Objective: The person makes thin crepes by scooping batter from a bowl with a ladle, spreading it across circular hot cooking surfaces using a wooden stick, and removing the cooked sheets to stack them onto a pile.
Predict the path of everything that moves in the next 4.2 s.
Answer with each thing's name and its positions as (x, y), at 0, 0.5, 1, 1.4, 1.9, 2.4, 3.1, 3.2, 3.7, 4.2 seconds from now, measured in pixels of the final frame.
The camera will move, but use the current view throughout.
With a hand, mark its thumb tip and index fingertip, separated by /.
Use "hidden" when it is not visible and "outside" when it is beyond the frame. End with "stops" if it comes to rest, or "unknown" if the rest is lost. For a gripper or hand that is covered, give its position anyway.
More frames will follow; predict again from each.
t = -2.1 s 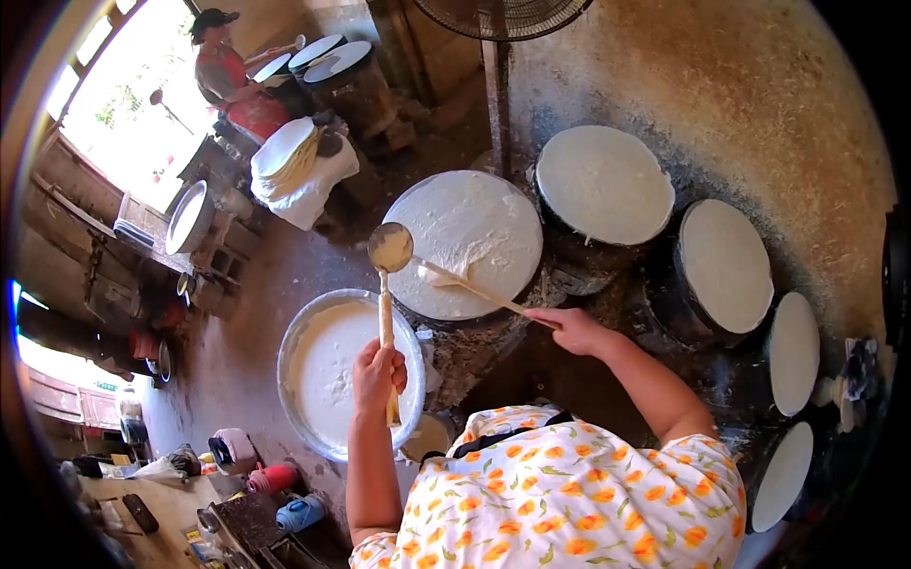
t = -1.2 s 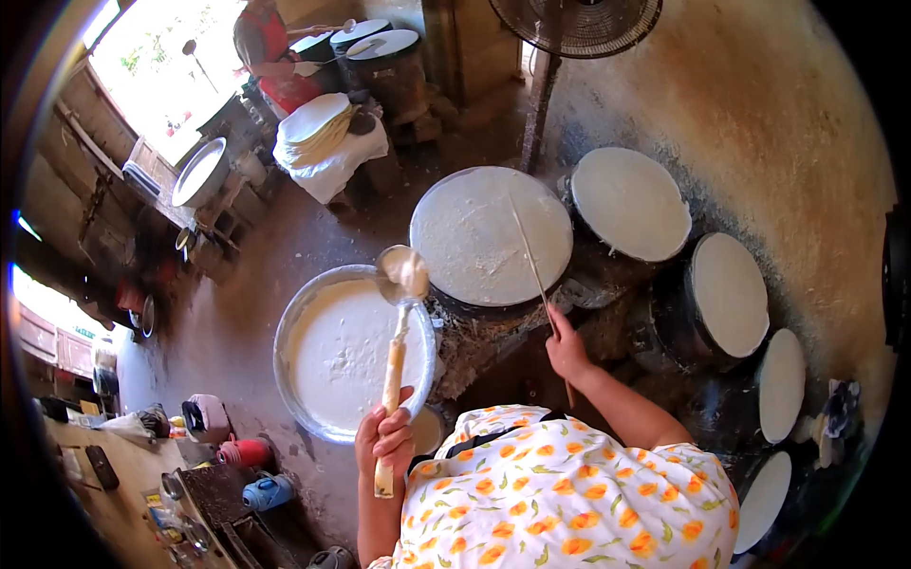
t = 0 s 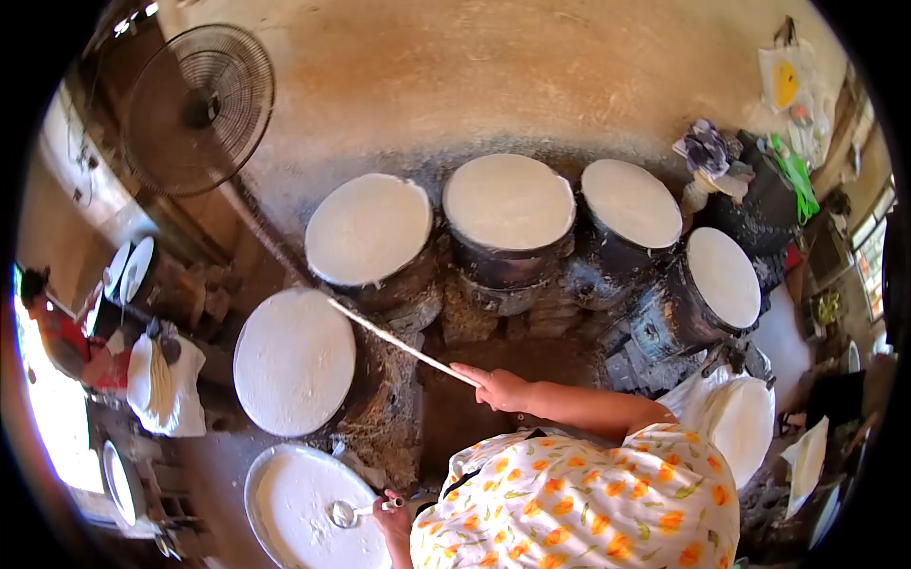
long flat wooden stick: (417, 354) (612, 255) (580, 302) (591, 301) (634, 298) (721, 433) (714, 504) (724, 474) (656, 319) (469, 339)
thin round white crepe: (508, 202) (508, 202) (519, 197) (517, 203) (527, 154) (760, 341) (749, 431) (745, 422) stops
left hand: (375, 498)/(383, 494) (433, 397)/(437, 396) (514, 265)/(508, 253) (526, 225)/(527, 224) (536, 170)/(536, 169) (758, 335)/(754, 334) (720, 400)/(721, 401) (713, 390)/(712, 392) (500, 416)/(496, 411) (381, 488)/(404, 481)
right hand: (480, 395)/(455, 369) (624, 299)/(621, 267) (623, 362)/(613, 335) (619, 371)/(616, 343) (636, 371)/(644, 343) (685, 466)/(706, 455) (675, 521)/(694, 518) (684, 501)/(703, 493) (670, 390)/(673, 364) (537, 399)/(517, 373)

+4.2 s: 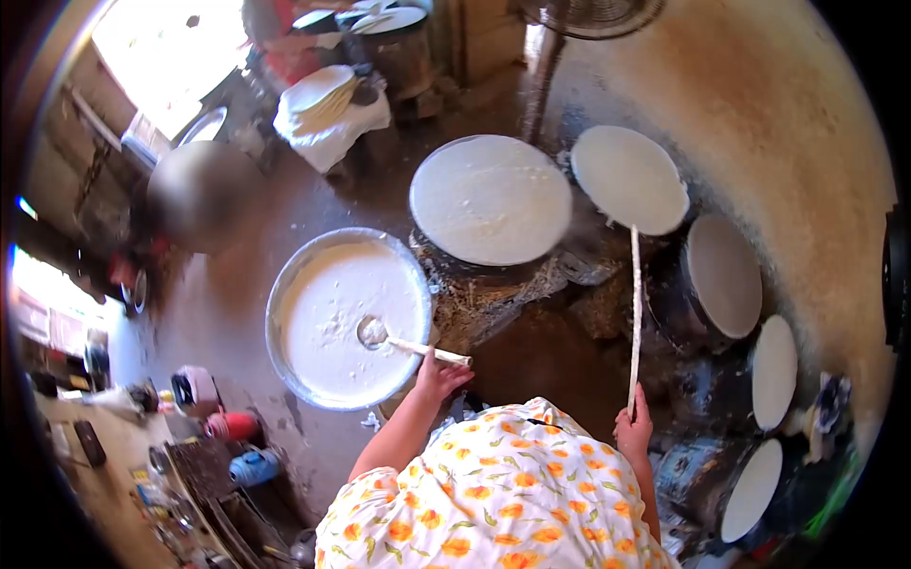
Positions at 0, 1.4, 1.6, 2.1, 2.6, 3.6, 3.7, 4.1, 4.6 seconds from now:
metal ladle with wooden handle: (410, 346) (234, 323) (248, 330) (326, 303) (690, 202) (782, 235) (793, 222) (780, 226) (767, 211)
long flat wooden stick: (636, 327) (541, 284) (531, 292) (513, 268) (687, 250) (750, 332) (750, 333) (753, 303) (750, 315)
left hand: (434, 349)/(451, 362) (234, 376)/(254, 349) (258, 384)/(270, 368) (330, 337)/(333, 345) (658, 236)/(660, 240) (755, 235)/(764, 228) (770, 229)/(777, 220) (756, 237)/(756, 242) (742, 215)/(748, 229)
right hand: (624, 415)/(637, 385) (579, 355)/(572, 327) (573, 354)/(562, 329) (569, 347)/(557, 320) (691, 341)/(702, 315) (725, 394)/(738, 376) (723, 395)/(736, 376) (734, 343)/(746, 327) (726, 356)/(738, 340)

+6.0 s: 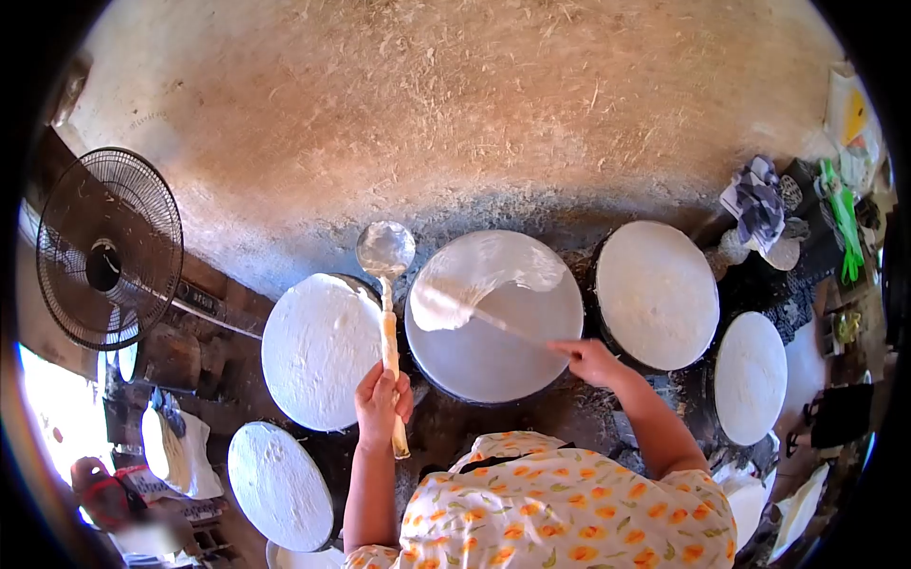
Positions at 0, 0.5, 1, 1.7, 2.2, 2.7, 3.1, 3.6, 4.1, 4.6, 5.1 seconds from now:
metal ladle with wooden handle: (390, 330) (396, 349) (404, 370) (434, 393) (388, 430) (378, 453) (396, 440) (411, 411) (408, 409) (419, 407) (439, 409)
long flat wooden stick: (505, 327) (504, 297) (499, 349) (525, 341) (496, 403) (495, 411) (561, 392) (565, 361) (556, 302) (583, 342) (535, 360)
left hand: (388, 372)/(401, 370) (401, 387)/(413, 382) (412, 409)/(422, 397) (438, 427)/(447, 420) (388, 465)/(402, 449) (376, 485)/(390, 473) (393, 470)/(405, 472) (411, 446)/(424, 433) (412, 449)/(421, 434) (420, 445)/(430, 433) (434, 441)/(443, 451)
right hand: (573, 370)/(547, 353) (566, 331)/(544, 314) (583, 349)/(552, 344) (590, 361)/(571, 345) (548, 448)/(532, 432) (536, 474)/(522, 452) (573, 449)/(572, 428) (592, 407)/(582, 392) (597, 359)/(589, 336) (601, 391)/(598, 361) (561, 402)/(550, 375)

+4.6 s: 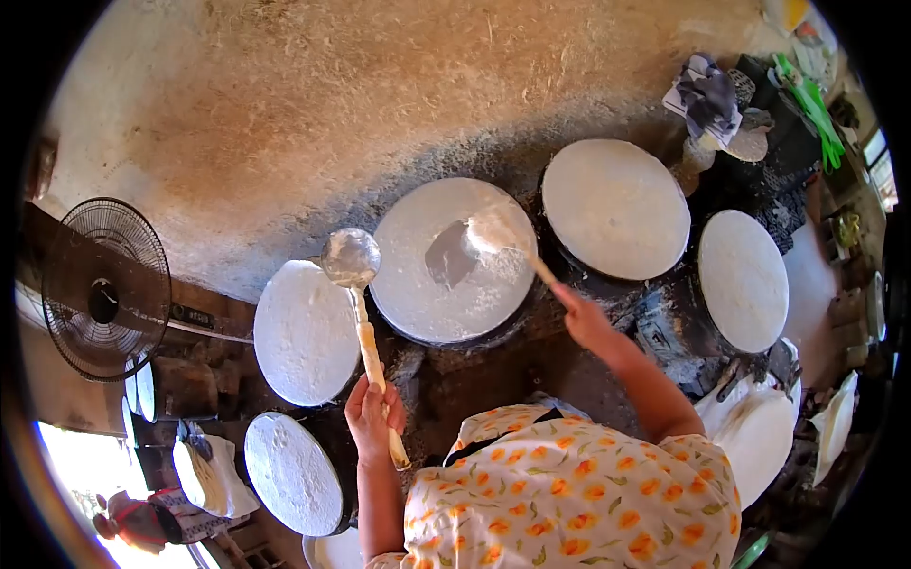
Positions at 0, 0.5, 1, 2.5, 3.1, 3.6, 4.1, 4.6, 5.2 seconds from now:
metal ladle with wooden handle: (369, 346) (389, 345) (381, 334) (371, 401) (356, 395) (235, 533) (388, 565) (389, 555) hidden
long flat wooden stick: (538, 265) (491, 290) (474, 300) (531, 239) (564, 272) (460, 334) (355, 364) (325, 370) (470, 371)
left hand: (375, 383)/(385, 370) (391, 378)/(401, 388) (385, 357)/(392, 369) (372, 432)/(382, 428) (360, 428)/(369, 416) (263, 555)/(259, 542) (383, 563)/(383, 560) (393, 545)/(394, 543) (402, 485)/(396, 490)
right hand: (571, 311)/(559, 280) (529, 329)/(509, 303) (534, 333)/(508, 314) (571, 303)/(557, 273) (587, 331)/(577, 296) (486, 342)/(454, 322) (403, 379)/(365, 363) (370, 388)/(341, 376) (538, 413)/(514, 387)

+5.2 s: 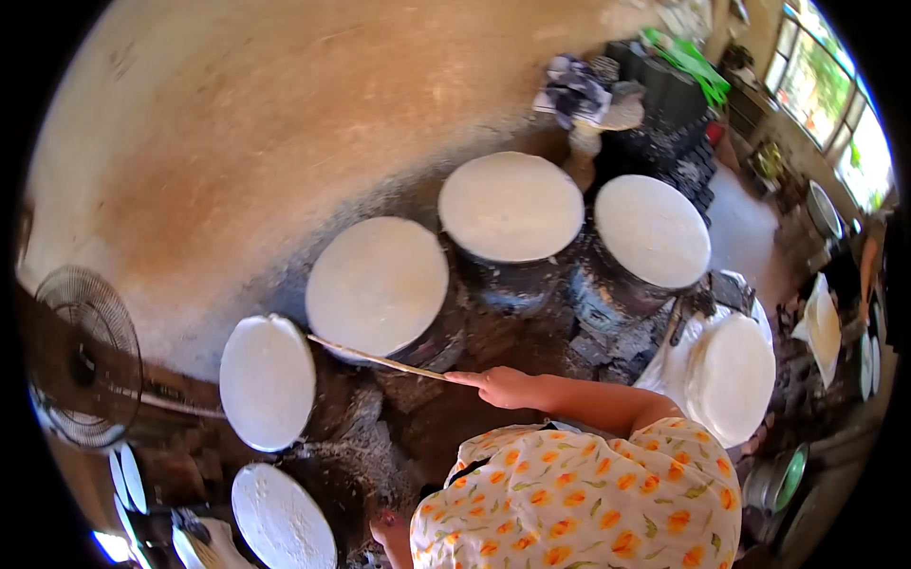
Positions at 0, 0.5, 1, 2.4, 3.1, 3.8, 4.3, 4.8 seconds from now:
long flat wooden stick: (406, 367) (597, 285) (633, 294) (557, 449) (557, 446) (559, 451) (567, 449) (600, 405)
left hand: (389, 514)/(385, 521) (449, 394)/(448, 390) (496, 332)/(497, 328) (475, 307)/(482, 312) (483, 306)/(481, 309) (473, 303)/(474, 307) (587, 322)/(586, 324) (547, 357)/(548, 359)
right hand: (480, 393)/(449, 373) (628, 356)/(622, 323) (644, 374)/(653, 342) (548, 505)/(561, 486) (544, 500)/(558, 481) (544, 502)/(558, 485) (545, 503)/(558, 489) (601, 473)/(609, 452)

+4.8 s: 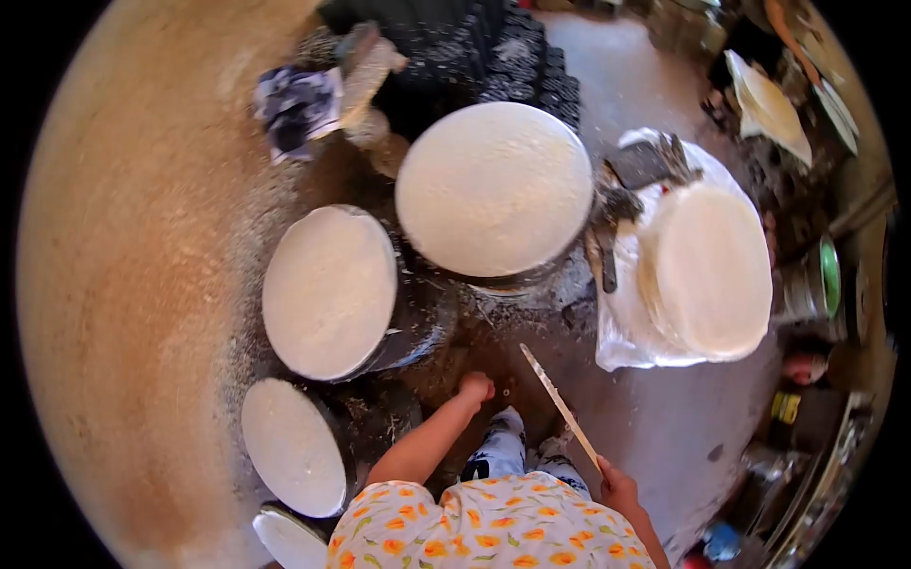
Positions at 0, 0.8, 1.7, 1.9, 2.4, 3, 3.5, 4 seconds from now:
long flat wooden stick: (565, 411) (393, 352) (351, 519) (342, 522) (362, 544) (360, 530) (361, 523) (488, 404)
thin round white crepe: (290, 541) (290, 541) (290, 541) (290, 541) (302, 559) (302, 548) outside (401, 522)
left hand: (488, 379)/(490, 380) (417, 445)/(417, 437) (427, 564)/(421, 558) outside/(421, 565) outside outside outside outside
right hand: (606, 478)/(601, 458) (501, 380)/(464, 376) (408, 517)/(373, 508) (386, 524)/(352, 515) (407, 528)/(384, 528) (414, 510)/(389, 516) (428, 526)/(399, 524) (567, 463)/(547, 435)

